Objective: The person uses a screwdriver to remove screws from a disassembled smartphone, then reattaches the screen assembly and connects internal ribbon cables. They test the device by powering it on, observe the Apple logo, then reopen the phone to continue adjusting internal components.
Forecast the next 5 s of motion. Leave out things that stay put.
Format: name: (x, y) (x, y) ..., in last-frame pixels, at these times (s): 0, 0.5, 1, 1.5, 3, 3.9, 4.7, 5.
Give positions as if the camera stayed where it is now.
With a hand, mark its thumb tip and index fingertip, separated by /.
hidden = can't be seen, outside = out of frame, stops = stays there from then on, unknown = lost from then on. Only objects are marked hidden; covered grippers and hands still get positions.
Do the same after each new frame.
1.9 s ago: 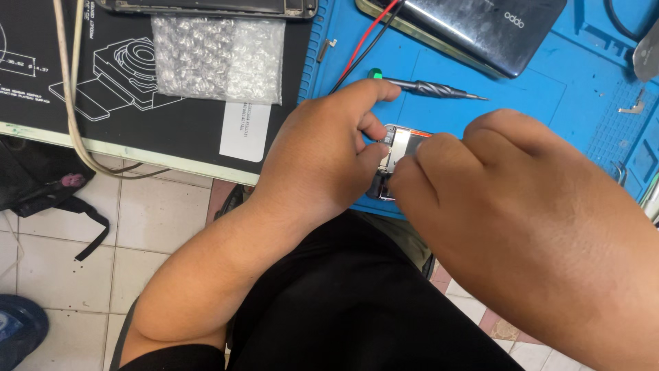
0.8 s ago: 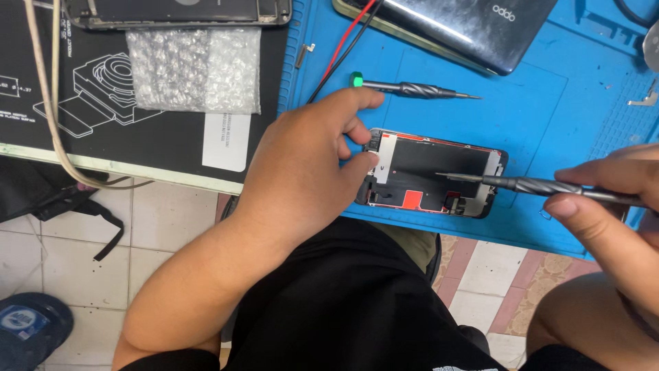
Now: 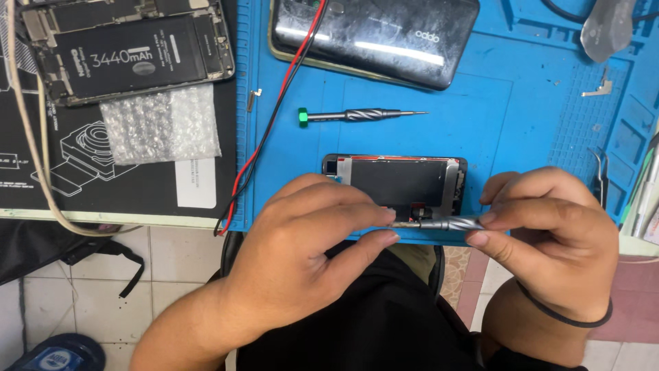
grey precision screwdriver with dark end: (463, 224) (458, 228) (431, 239) (431, 239) (383, 203) hidden hidden (354, 203)
left hand: (392, 243)/(388, 214) (373, 241)/(371, 228) (344, 258)/(338, 247) (347, 260)/(344, 249) (337, 182)/(323, 112) (335, 185)/(327, 122) stops
right hand: (468, 238)/(492, 219) (465, 241)/(491, 220) (450, 254)/(475, 226) (450, 251)/(462, 219) (398, 218)/(412, 204) (389, 227)/(378, 217) (401, 230)/(386, 215) (411, 226)/(394, 211)

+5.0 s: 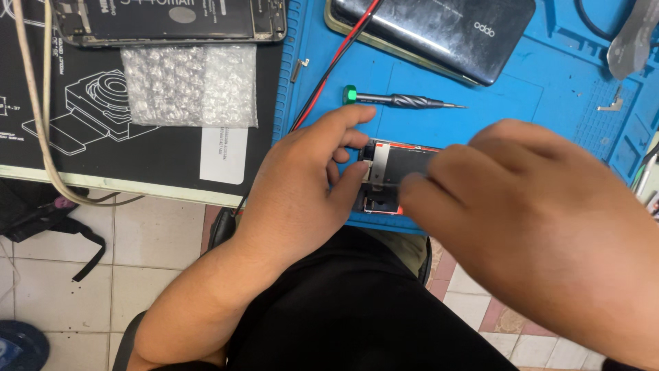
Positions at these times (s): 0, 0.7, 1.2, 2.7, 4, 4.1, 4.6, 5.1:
grey precision screwdriver with dark end: (393, 192) (505, 152) (520, 163) (465, 181) hidden hidden hidden hidden
phone screen assembly with red tab: (408, 171) (408, 171) (408, 171) (424, 186) stops
left hand: (366, 172)/(372, 111) (392, 213)/(380, 135) (406, 233)/(382, 190) (380, 232)/(382, 154) (374, 227)/(369, 153) (375, 226)/(369, 150) (370, 227)/(364, 151) (366, 228)/(360, 152)
right hand: (450, 219)/(439, 202) (513, 158)/(538, 153) (535, 169)/(552, 164) (481, 188)/(493, 181) unknown

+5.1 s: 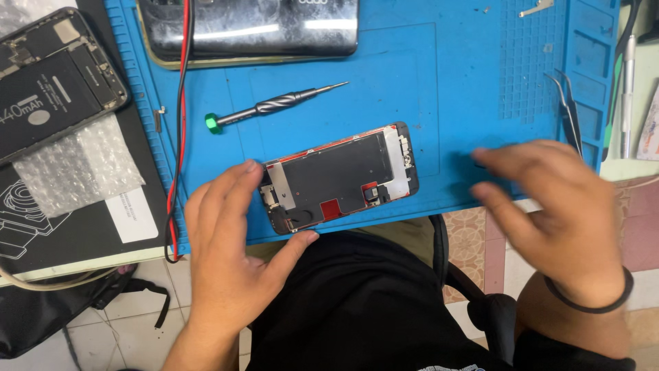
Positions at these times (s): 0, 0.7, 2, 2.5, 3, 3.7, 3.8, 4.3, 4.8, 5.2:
open phone body with 3440mAh battery: (43, 87) (43, 87) (43, 87) (43, 87) (43, 87) (43, 87) (43, 87) (52, 82) (61, 87) (21, 26)
left hand: (310, 235)/(256, 167) (308, 236)/(259, 172) (307, 238)/(261, 177) (307, 235)/(261, 176) (310, 233)/(262, 174) (320, 231)/(258, 159) (321, 230)/(256, 155) (318, 232)/(268, 160) (319, 233)/(271, 168) (320, 231)/(269, 169)
right hand: (480, 185)/(488, 156) (509, 145)/(515, 130) (586, 62)/(587, 46) unknown

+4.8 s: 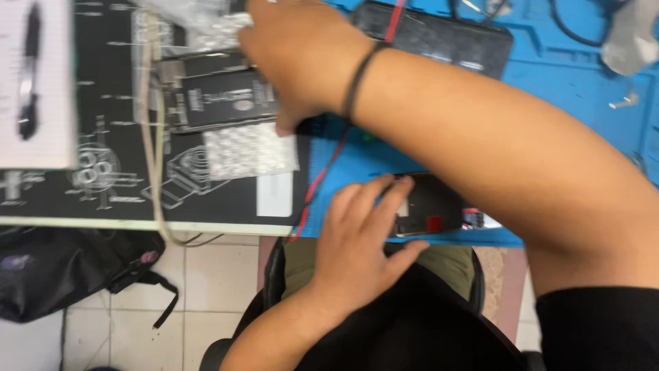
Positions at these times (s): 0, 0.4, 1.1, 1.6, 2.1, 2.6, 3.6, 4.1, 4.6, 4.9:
phone screen assembly with red tab: (438, 208) (438, 208) (447, 203) (446, 208) (496, 106) (524, 131) (506, 144) (527, 140) (528, 135) (547, 128)
open phone body with 3440mAh battery: (235, 88) (253, 42) (646, 212) (619, 274) (496, 225) (473, 196) (468, 198) stops
left hand: (420, 246)/(404, 181) (418, 246)/(396, 182) (431, 231)/(411, 174) (433, 229)/(418, 199) (471, 126)/(457, 111) (499, 139)/(495, 124) (486, 152)/(505, 132) (499, 141)/(510, 124) (502, 137)/(520, 121) (520, 132)/(542, 116)
right hand: (288, 125)/(259, 55) (322, 92)/(326, 36) (636, 286)/(654, 191) (627, 333)/(649, 241) (528, 272)/(534, 195) (524, 231)/(541, 171) (556, 163)/(564, 154) (523, 210)/(540, 197) (451, 180)/(467, 161) (472, 171)/(487, 162)

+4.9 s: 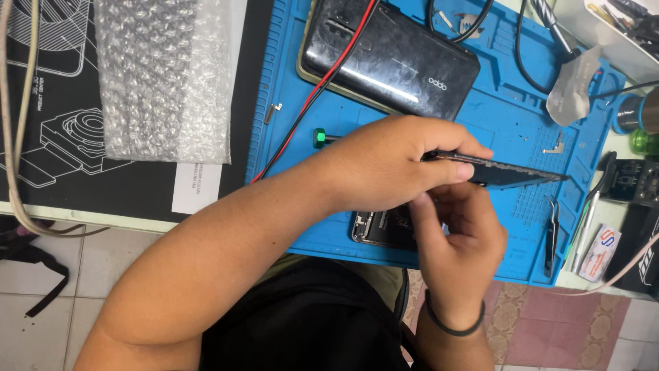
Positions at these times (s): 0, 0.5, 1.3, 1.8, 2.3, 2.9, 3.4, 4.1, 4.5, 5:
phone screen assembly with red tab: (492, 171) (509, 148) (519, 141) (482, 117) (498, 135) (402, 259) (370, 258) (376, 248) (373, 249) (369, 251)
left hand: (470, 171)/(490, 158) (476, 145)/(497, 124) (472, 123)/(472, 147) (459, 115)/(470, 129) (476, 216)/(486, 103) (382, 324)/(415, 191) (381, 316)/(395, 183) (382, 298)/(391, 167) (379, 301)/(394, 173) (377, 306)/(397, 174)
right hand: (417, 196)/(432, 190) (456, 200)/(470, 181) (443, 186)/(453, 186) (434, 192)/(445, 176) (409, 205)/(433, 193) (383, 237)/(393, 202) (385, 220)/(392, 208) (381, 209)/(391, 196) (378, 217)/(388, 196) (376, 228)/(383, 197)

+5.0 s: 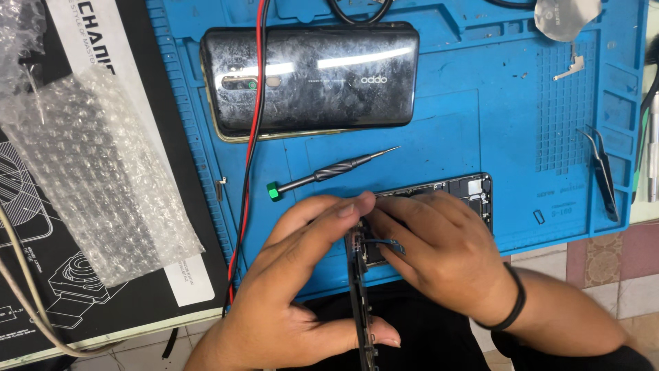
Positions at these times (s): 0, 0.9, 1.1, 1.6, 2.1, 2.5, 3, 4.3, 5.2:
phone screen assembly with red tab: (359, 297) (360, 297) (360, 297) (380, 284) (383, 283) (386, 280) (386, 282) (380, 296) (372, 294)
left hand: (392, 347)/(360, 204) (394, 347)/(364, 210) (392, 345)/(362, 211) (396, 353)/(365, 210) (397, 347)/(367, 212) (398, 343)/(367, 209) (400, 353)/(372, 206) (398, 349)/(375, 207) (397, 347)/(370, 203)
right hand: (381, 241)/(373, 210) (395, 236)/(387, 217) (393, 238)/(379, 212) (408, 237)/(388, 216) (411, 239)/(392, 222) (408, 242)/(393, 225) (409, 240)/(392, 226) (399, 230)/(392, 218) (399, 232)/(385, 214)

